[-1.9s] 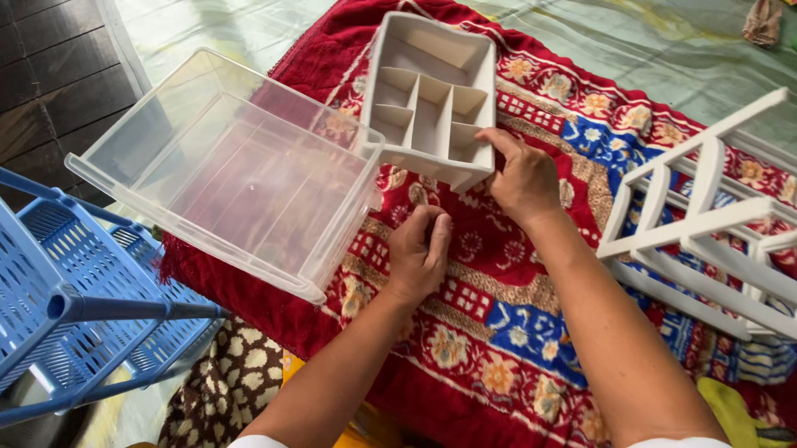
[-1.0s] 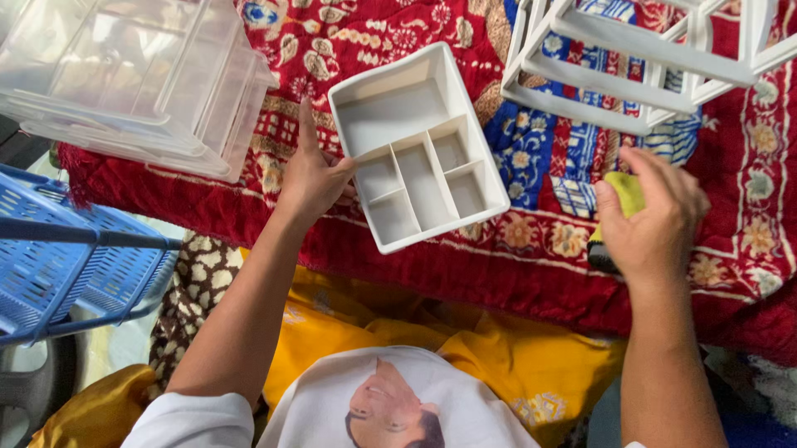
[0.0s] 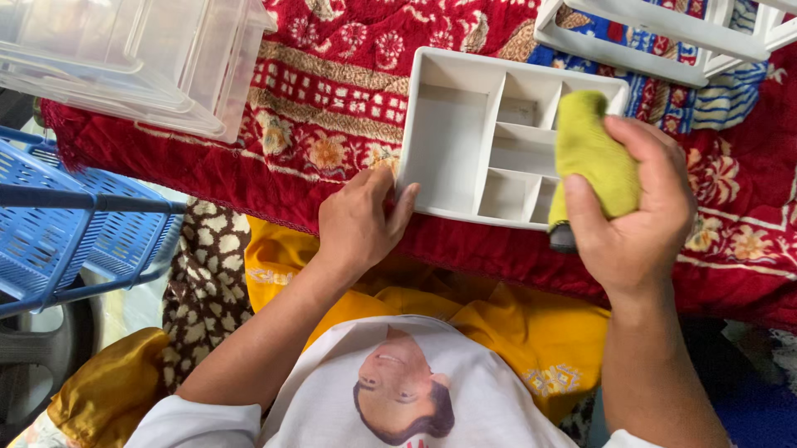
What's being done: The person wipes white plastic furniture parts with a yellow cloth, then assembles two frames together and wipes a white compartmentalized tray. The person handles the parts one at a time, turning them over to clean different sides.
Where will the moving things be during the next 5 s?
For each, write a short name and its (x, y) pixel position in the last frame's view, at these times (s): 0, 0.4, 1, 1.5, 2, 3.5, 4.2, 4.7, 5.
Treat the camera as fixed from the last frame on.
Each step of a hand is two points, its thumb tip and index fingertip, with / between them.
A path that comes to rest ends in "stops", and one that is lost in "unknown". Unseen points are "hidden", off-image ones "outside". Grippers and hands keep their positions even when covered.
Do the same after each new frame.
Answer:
white compartment tray: (508, 142) (519, 144) (521, 146) (522, 140) (524, 141) (521, 142) (519, 152) (524, 146) (528, 145)
yellow cleaning cloth: (590, 164) (443, 112) (449, 151) (460, 175) (472, 202) (466, 102) (462, 62) (463, 156) (464, 206)
left hand: (413, 190)/(386, 194) (435, 228)/(404, 130) (440, 230)/(418, 138) (444, 226)/(419, 137) (442, 230)/(418, 140) (441, 226)/(415, 158) (441, 230)/(418, 168) (442, 230)/(400, 179) (442, 232)/(402, 180)
right hand: (575, 174)/(611, 132) (444, 135)/(454, 87) (464, 173)/(452, 147) (472, 204)/(475, 202) (453, 183)/(439, 176) (478, 131)/(473, 103) (471, 73)/(458, 46) (485, 179)/(490, 177) (466, 214)/(460, 197)

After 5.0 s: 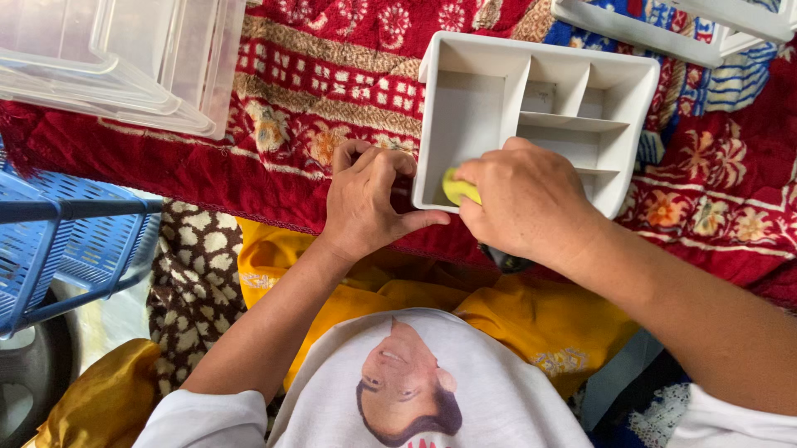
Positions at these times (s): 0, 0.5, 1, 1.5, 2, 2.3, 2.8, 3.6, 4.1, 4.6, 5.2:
white compartment tray: (534, 128) (514, 129) (507, 125) (509, 124) (505, 122) (499, 121) (497, 117) (488, 111) stops
yellow cleaning cloth: (461, 190) (534, 218) (498, 209) (496, 192) (500, 197) (634, 211) (541, 183) (522, 132) (490, 136) (554, 148) (485, 83)
left hand: (446, 221)/(403, 169) (427, 217)/(422, 163) (430, 214)/(417, 170) (454, 213)/(446, 195) (450, 212)/(443, 197) (446, 210)/(439, 194) (446, 208)/(439, 194) (424, 197)/(420, 177) stops
right hand: (471, 202)/(463, 184) (531, 223)/(525, 190) (502, 225)/(500, 192) (497, 199)/(501, 187) (512, 201)/(505, 185) (635, 198)/(635, 165) (551, 189)/(559, 181) (544, 143)/(543, 138) (475, 133)/(481, 117) (542, 161)/(555, 100) (485, 97)/(491, 74)

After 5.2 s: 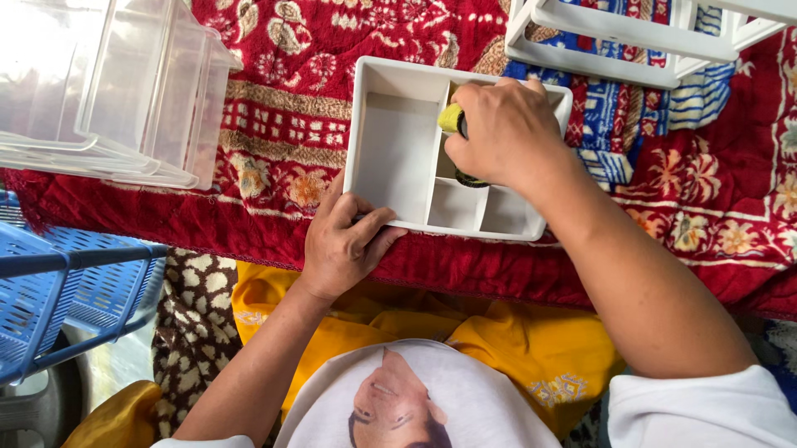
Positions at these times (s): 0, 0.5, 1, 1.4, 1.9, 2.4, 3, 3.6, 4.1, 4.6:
white compartment tray: (453, 149) (453, 152) (455, 149) (486, 145) (494, 132) (490, 128) (489, 131) (497, 124) (504, 127) (534, 123)
yellow cleaning cloth: (453, 121) (506, 108) (568, 129) (619, 216) (560, 184) (557, 185) (492, 198) (417, 220) (426, 221) (684, 197)
left hand: (403, 233)/(391, 214) (404, 232)/(392, 213) (404, 229)/(394, 211) (429, 203)/(386, 195) (369, 153)/(387, 152) (362, 164)/(387, 149) (370, 162)/(388, 156) (362, 160)/(400, 159) (377, 169)/(404, 165) (403, 189)/(393, 191)
right hand: (455, 134)/(460, 112) (510, 108)/(492, 88) (569, 115)/(568, 77) (603, 222)/(640, 211) (543, 191)/(589, 137) (547, 183)/(582, 139) (493, 216)/(506, 168) (421, 246)/(419, 198) (428, 246)/(426, 195) (718, 191)/(718, 122)

